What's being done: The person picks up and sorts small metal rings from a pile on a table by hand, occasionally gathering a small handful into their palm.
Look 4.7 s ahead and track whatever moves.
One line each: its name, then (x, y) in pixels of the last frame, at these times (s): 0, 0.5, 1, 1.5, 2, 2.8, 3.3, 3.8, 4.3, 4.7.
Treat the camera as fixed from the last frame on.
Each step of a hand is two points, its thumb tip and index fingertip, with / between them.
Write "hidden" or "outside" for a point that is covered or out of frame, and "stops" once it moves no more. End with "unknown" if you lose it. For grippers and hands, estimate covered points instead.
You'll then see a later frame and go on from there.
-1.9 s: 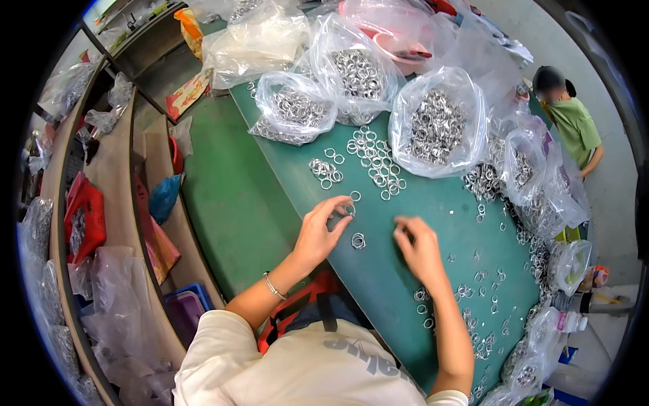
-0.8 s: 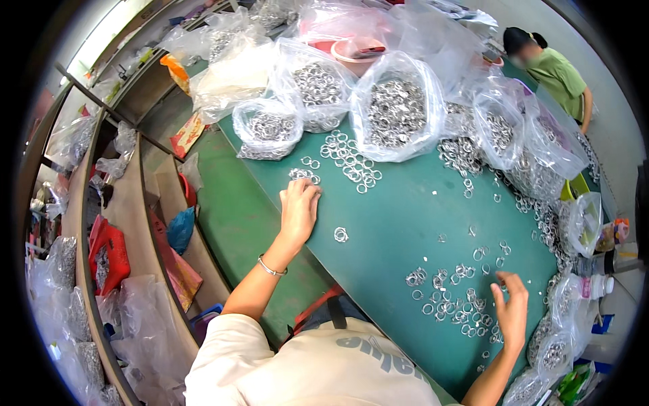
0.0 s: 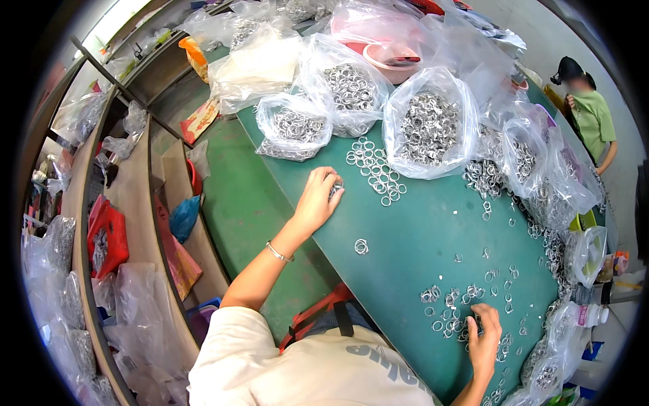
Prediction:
handful of silver metal rings: (335, 189) (317, 196) (348, 208) (379, 220) (410, 232) hidden hidden hidden hidden hidden
left hand: (342, 193)/(339, 181) (274, 203)/(267, 190) (286, 222)/(287, 201) (361, 222)/(361, 201) (412, 207)/(422, 214) (463, 270)/(480, 248) (434, 281)/(447, 275) (435, 255)/(447, 245) (447, 253)/(453, 247) (434, 309)/(450, 301)
right hand: (471, 321)/(475, 310) (322, 201)/(335, 175) (290, 216)/(286, 209) (348, 234)/(342, 215) (415, 323)/(414, 310) (467, 352)/(492, 338) (474, 329)/(483, 321) (471, 307)/(479, 292) (477, 282)/(481, 279) (453, 327)/(465, 315)

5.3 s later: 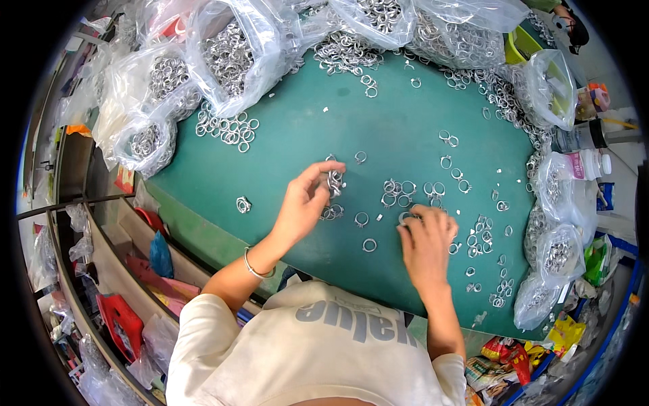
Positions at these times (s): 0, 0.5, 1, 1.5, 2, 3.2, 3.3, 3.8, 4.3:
linked silver metal rings: hidden hidden hidden (435, 251) (420, 263) (415, 236) (418, 235) (419, 253) (421, 264)
left hand: (324, 187)/(339, 168) (325, 194)/(345, 173) (351, 199)/(375, 186) (419, 260)/(433, 236) (416, 248)/(419, 242) (410, 232)/(415, 232) (412, 233)/(416, 232) (411, 254)/(417, 248) (408, 266)/(418, 265)
right hand: (403, 230)/(408, 219) (413, 222)/(418, 212) (423, 257)/(431, 248) (442, 255)/(440, 250) (430, 260)/(429, 253) (419, 243)/(420, 234) (417, 241)/(421, 232) (427, 247)/(422, 256) (433, 262)/(424, 270)

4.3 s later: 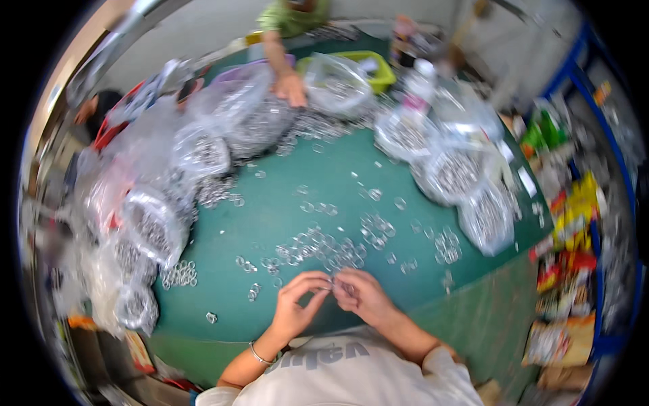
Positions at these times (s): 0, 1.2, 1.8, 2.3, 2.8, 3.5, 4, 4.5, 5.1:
linked silver metal rings: (333, 283) (312, 335) (309, 327) (331, 312) (360, 293) hidden hidden hidden hidden
left hand: (325, 291)/(328, 285) (305, 334)/(306, 326) (303, 324)/(306, 317) (329, 308)/(333, 304) (363, 294)/(366, 290) (400, 263)/(401, 262) (464, 278)/(478, 278) (476, 271)/(503, 238) unknown
right hand: (341, 275)/(339, 285) (324, 331)/(325, 333) (319, 324)/(320, 326) (341, 309)/(337, 315) (364, 287)/(358, 292) (415, 278)/(411, 277) (411, 290)/(407, 289) (378, 256)/(378, 256) (364, 244)/(368, 242)

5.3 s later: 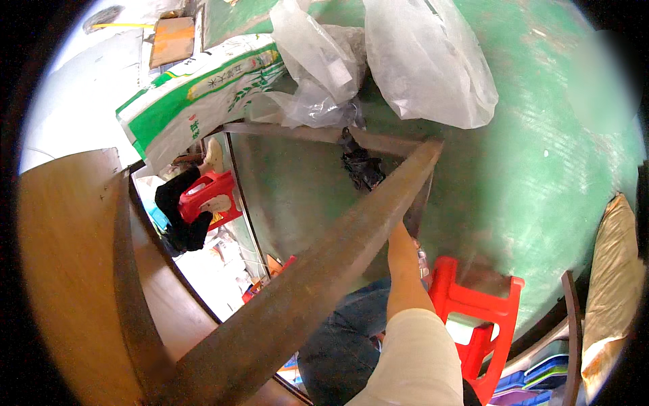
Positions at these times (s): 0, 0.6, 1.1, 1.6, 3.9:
right hand: (380, 218)/(383, 206) (385, 220)/(388, 210) (385, 213)/(389, 203) (386, 224)/(390, 215) (418, 246)/(434, 225)

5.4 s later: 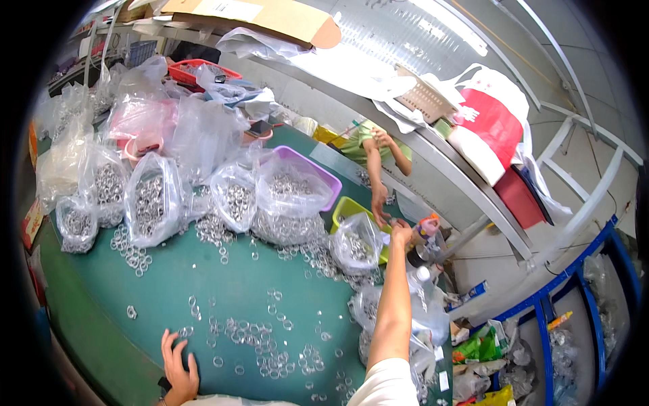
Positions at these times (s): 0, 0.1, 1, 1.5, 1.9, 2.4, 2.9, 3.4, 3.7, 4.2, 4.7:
small silver metal ring: hidden hidden (219, 361) (219, 361) (219, 361) (219, 361) (212, 358) (124, 266) hidden hidden hidden
left hand: (190, 358)/(185, 344) (191, 360)/(185, 345) (205, 359)/(206, 347) (224, 351)/(229, 337) (222, 370)/(229, 359) (194, 346)/(197, 327) (210, 359)/(219, 357) (126, 274)/(127, 258) (136, 286)/(137, 265) (198, 355)/(209, 347) (189, 339)/(194, 327)
right hand: (394, 223)/(399, 220) (395, 219)/(398, 216) (296, 364)/(294, 359) (279, 347)/(279, 339) (262, 352)/(261, 348) (252, 353)/(257, 346) (256, 374)/(255, 362) (242, 373)/(237, 366) (241, 376)/(245, 365) (288, 379)/(314, 369) (284, 369)/(290, 361)

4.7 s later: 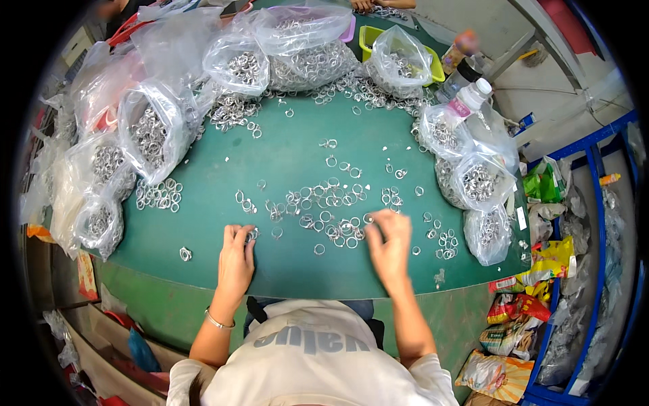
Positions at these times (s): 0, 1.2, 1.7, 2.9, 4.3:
small bunch of silver rings: hidden (329, 273) (328, 279) (310, 280) hidden
left hand: (255, 243)/(254, 227) (328, 259)/(344, 256) (330, 267)/(345, 263) (312, 258)/(327, 258) (273, 220)/(272, 207)
right hand: (366, 229)/(370, 218) (377, 228)/(378, 220) (366, 220)/(368, 218) (333, 222)/(334, 221) (333, 189)/(344, 161)

